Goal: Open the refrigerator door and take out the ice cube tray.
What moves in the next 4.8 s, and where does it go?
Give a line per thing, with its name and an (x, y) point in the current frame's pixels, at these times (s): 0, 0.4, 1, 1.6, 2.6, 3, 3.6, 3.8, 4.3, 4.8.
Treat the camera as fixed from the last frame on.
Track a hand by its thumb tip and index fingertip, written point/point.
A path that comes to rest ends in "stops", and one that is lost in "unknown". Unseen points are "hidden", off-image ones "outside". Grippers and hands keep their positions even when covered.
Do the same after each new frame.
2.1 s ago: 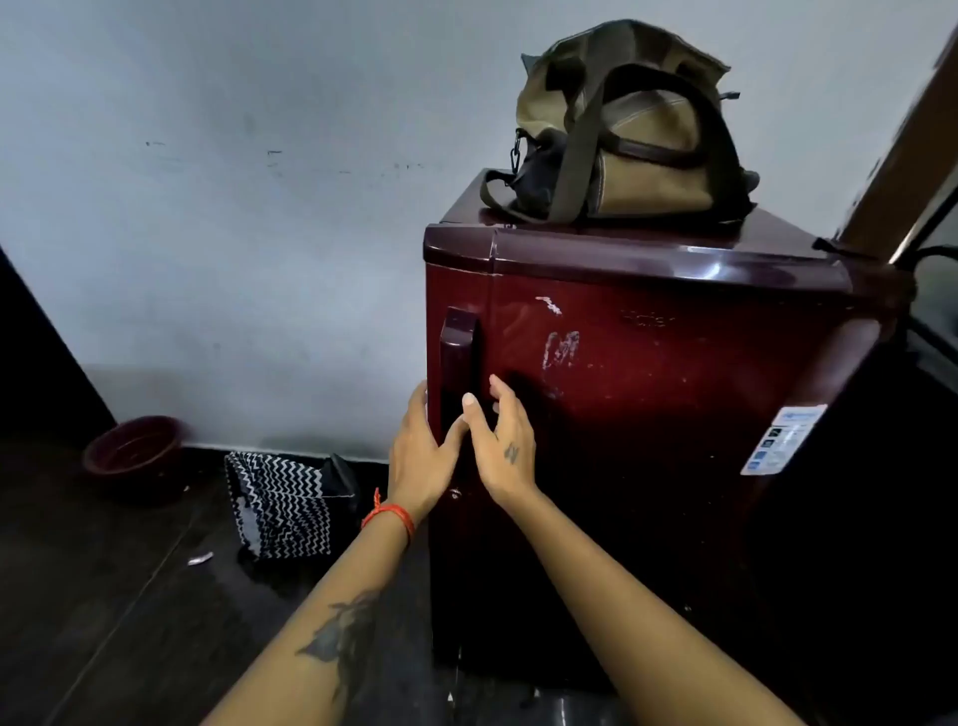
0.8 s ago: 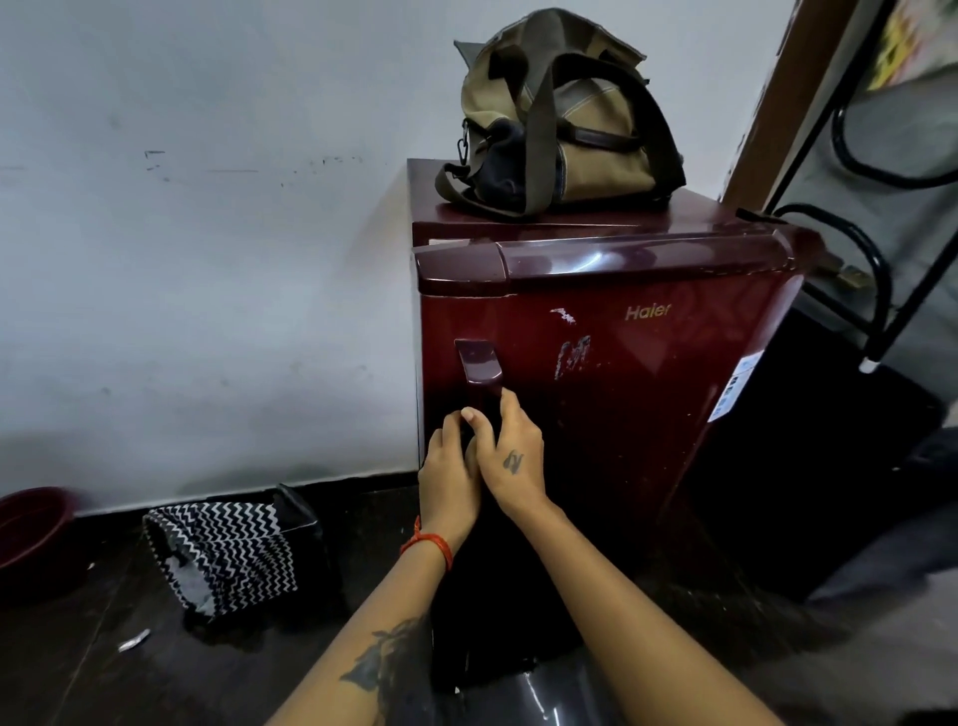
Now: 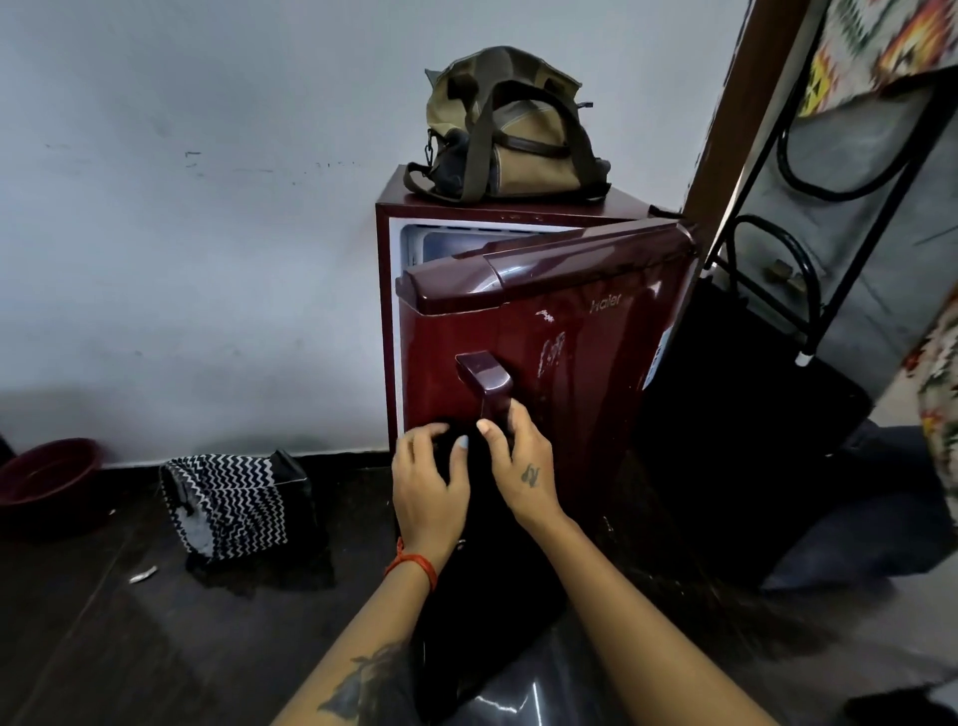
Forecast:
maroon refrigerator door: (539, 419) (554, 446) (582, 493) (656, 508) (696, 489) (709, 477) (704, 465) (725, 452) stops
left hand: (462, 438)/(449, 430) (502, 445)/(446, 403) (589, 521)/(578, 463) (704, 536)/(697, 475) (867, 510)/(838, 460) (910, 502)/(892, 455) (936, 495)/(883, 448) (890, 499)/(830, 455) (757, 520)/(700, 480) (613, 460)/(569, 438)
right hand: (482, 417)/(494, 423) (568, 465)/(583, 438) (612, 553)/(647, 510) (766, 612)/(812, 547) (937, 551)/(956, 513) outside outside (943, 533)/outside (812, 533)/(833, 513) (661, 468)/(680, 452)

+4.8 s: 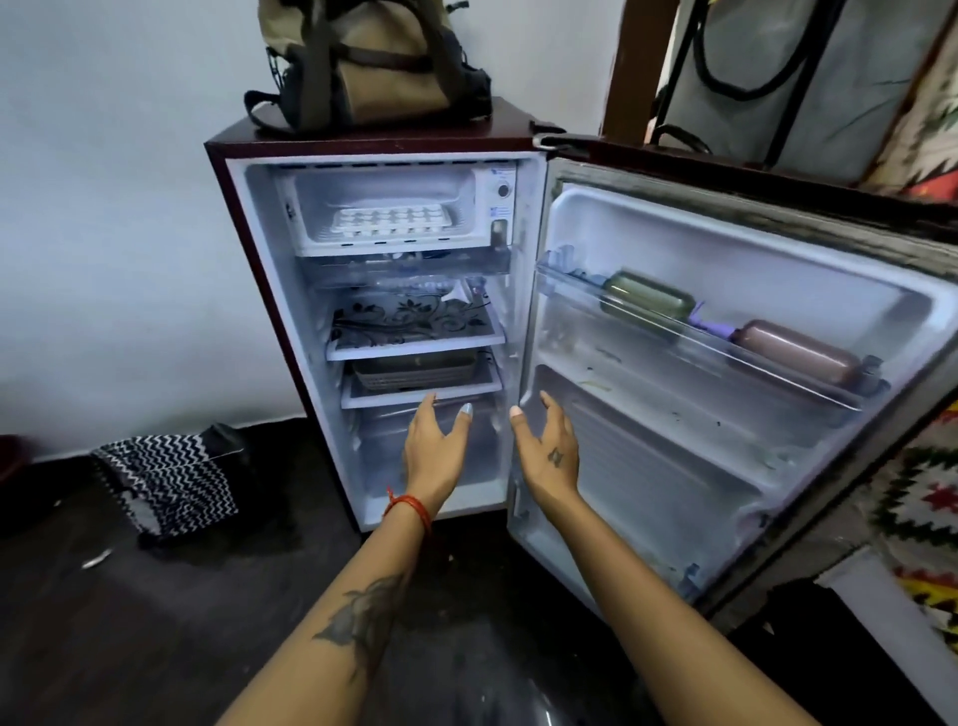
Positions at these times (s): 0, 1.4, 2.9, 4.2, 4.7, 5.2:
white ice cube tray: (391, 220) (391, 220) (389, 217) (394, 282) (403, 336) (489, 409)
left hand: (466, 403)/(431, 385) (381, 272)/(339, 261) (340, 229)/(335, 230) (323, 301)/(321, 296) (331, 341)/(337, 336) (411, 386)/(416, 378)
right hand: (516, 406)/(545, 387) (414, 270)/(439, 259) (433, 225)/(427, 224) (444, 294)/(466, 281) (453, 370)/(467, 349) (535, 468)/(577, 448)

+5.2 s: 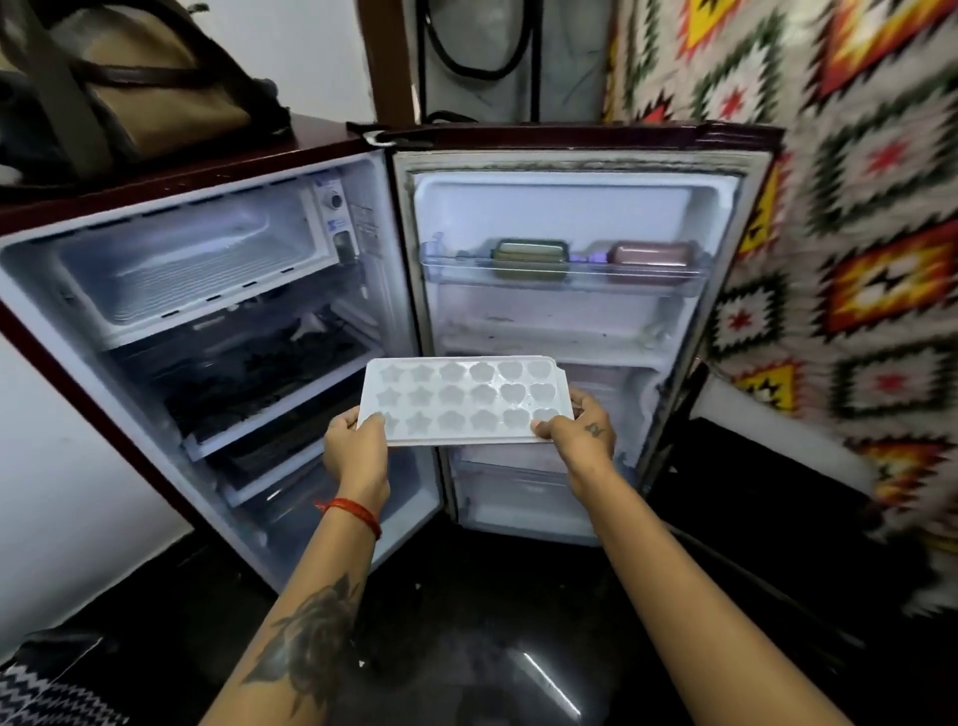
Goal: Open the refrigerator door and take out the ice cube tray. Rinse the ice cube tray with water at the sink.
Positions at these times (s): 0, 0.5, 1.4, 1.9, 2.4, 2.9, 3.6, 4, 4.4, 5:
white ice cube tray: (465, 400) (689, 483) outside outside outside outside outside outside outside outside
left hand: (375, 418)/(372, 409) (574, 469)/(560, 455) (940, 494)/(910, 471) outside outside outside outside outside outside outside
right hand: (536, 427)/(555, 393) (761, 531)/(799, 497) outside outside outside outside unknown

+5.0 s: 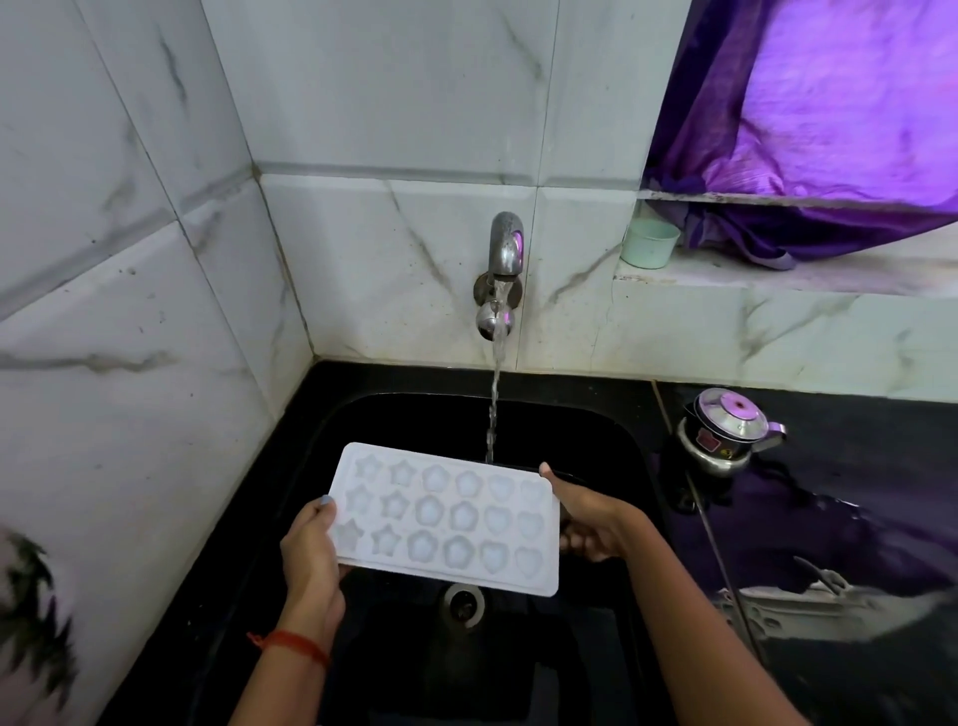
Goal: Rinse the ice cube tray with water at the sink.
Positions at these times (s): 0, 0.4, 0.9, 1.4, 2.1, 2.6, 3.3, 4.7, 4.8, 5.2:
white ice cube tray: (446, 516) (437, 473) (443, 485) (463, 467) (527, 437) (551, 436) (481, 450) (446, 433) (462, 430) (508, 433)
left hand: (336, 499)/(347, 493) (327, 471)/(340, 454) (331, 504)/(343, 484) (370, 515)/(376, 493) (438, 482)/(444, 469) (467, 460)/(460, 445) (400, 459)/(382, 442) (370, 485)/(355, 474) (389, 485)/(375, 472) (446, 511)/(432, 488)
right hand: (542, 461)/(543, 532) (549, 418)/(538, 482) (543, 476)/(532, 452) (552, 437)/(544, 420) (612, 407)/(604, 391) (645, 425)/(640, 405) (577, 466)/(570, 433) (528, 408)/(532, 379) (543, 404)/(546, 376) (582, 405)/(582, 374)

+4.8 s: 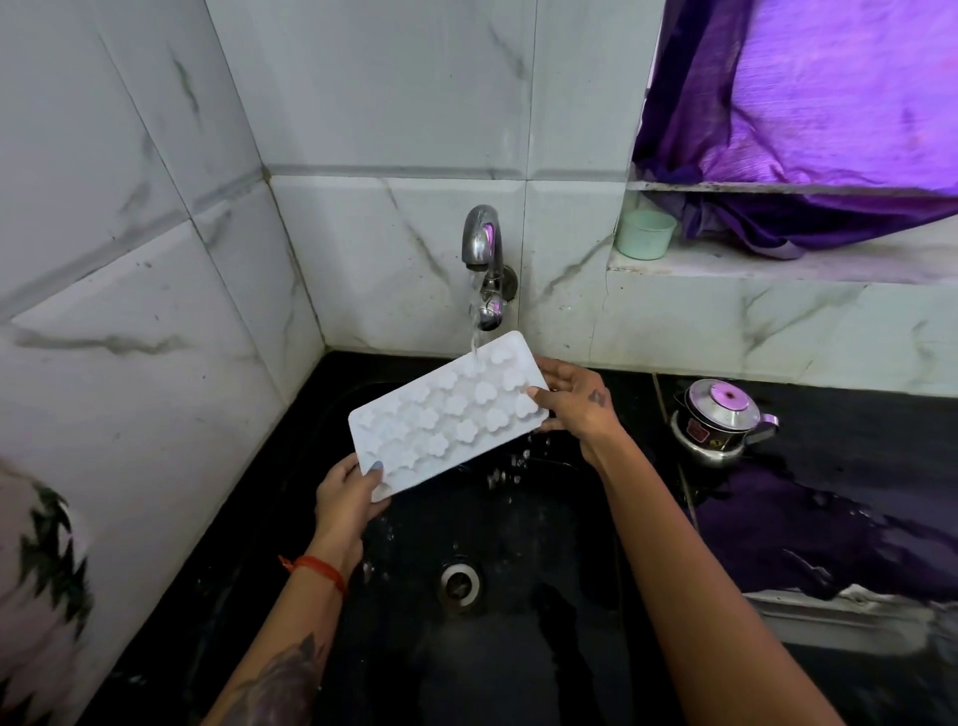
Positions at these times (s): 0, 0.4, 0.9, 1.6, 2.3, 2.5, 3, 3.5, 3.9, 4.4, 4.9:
white ice cube tray: (449, 415) (495, 419) (483, 455) (451, 465) (428, 465) (433, 456) (456, 442) (490, 432) (521, 432) (532, 427) (521, 423)
left hand: (380, 464)/(369, 453) (433, 490)/(423, 470) (398, 471)/(411, 474) (335, 451)/(373, 465) (327, 478)/(346, 470) (333, 479)/(351, 462) (360, 467)/(371, 447) (398, 458)/(406, 441) (429, 458)/(438, 441) (443, 446)/(449, 419) (434, 437)/(430, 410)
right hand: (526, 390)/(532, 365) (565, 392)/(568, 363) (569, 421)/(565, 406) (544, 416)/(541, 433) (516, 466)/(518, 444) (520, 458)/(525, 428) (543, 440)/(551, 406) (581, 425)/(588, 393) (614, 423)/(618, 394) (628, 428)/(634, 400) (614, 433)/(619, 404)

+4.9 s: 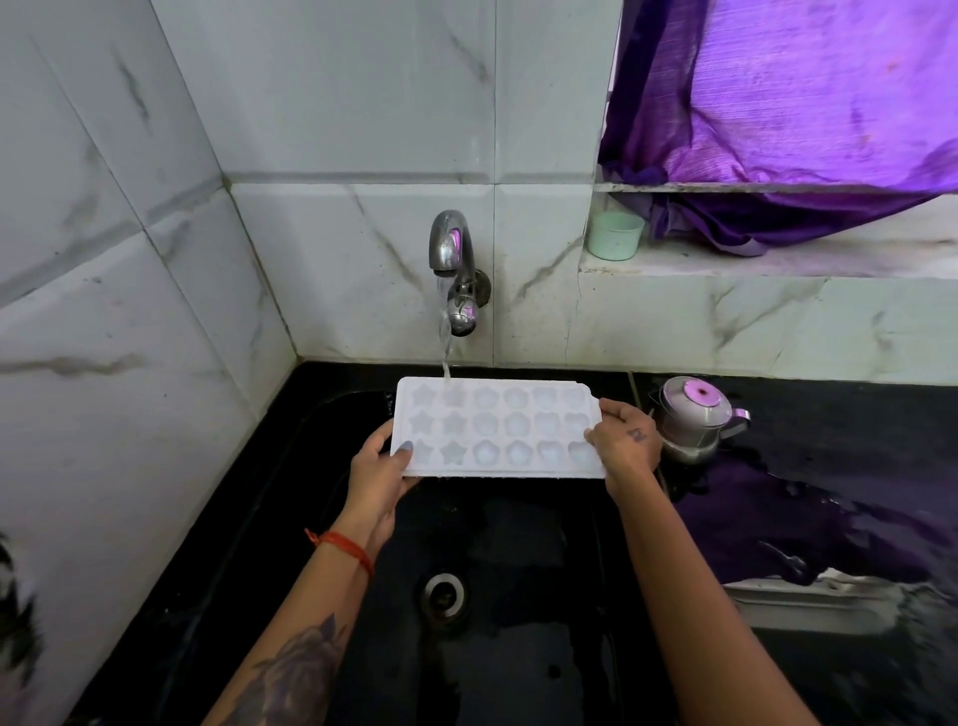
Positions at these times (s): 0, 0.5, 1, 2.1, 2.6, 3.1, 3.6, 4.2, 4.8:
white ice cube tray: (498, 428) (446, 436) (406, 444) (400, 452) (400, 457) (401, 463) (403, 463) (424, 476) (451, 495)
left hand: (410, 446)/(406, 419) (352, 441)/(352, 427) (305, 451)/(306, 438) (303, 461)/(305, 448) (302, 463)/(305, 451) (300, 471)/(304, 461) (302, 472)/(306, 463) (315, 488)/(331, 481) (330, 470)/(356, 488)
right hand: (591, 434)/(595, 404) (533, 439)/(547, 411) (492, 442)/(507, 414) (440, 302)/(456, 330) (448, 302)/(449, 324) (456, 301)/(448, 325) (475, 339)/(484, 358) (493, 444)/(503, 412) (523, 440)/(527, 431)

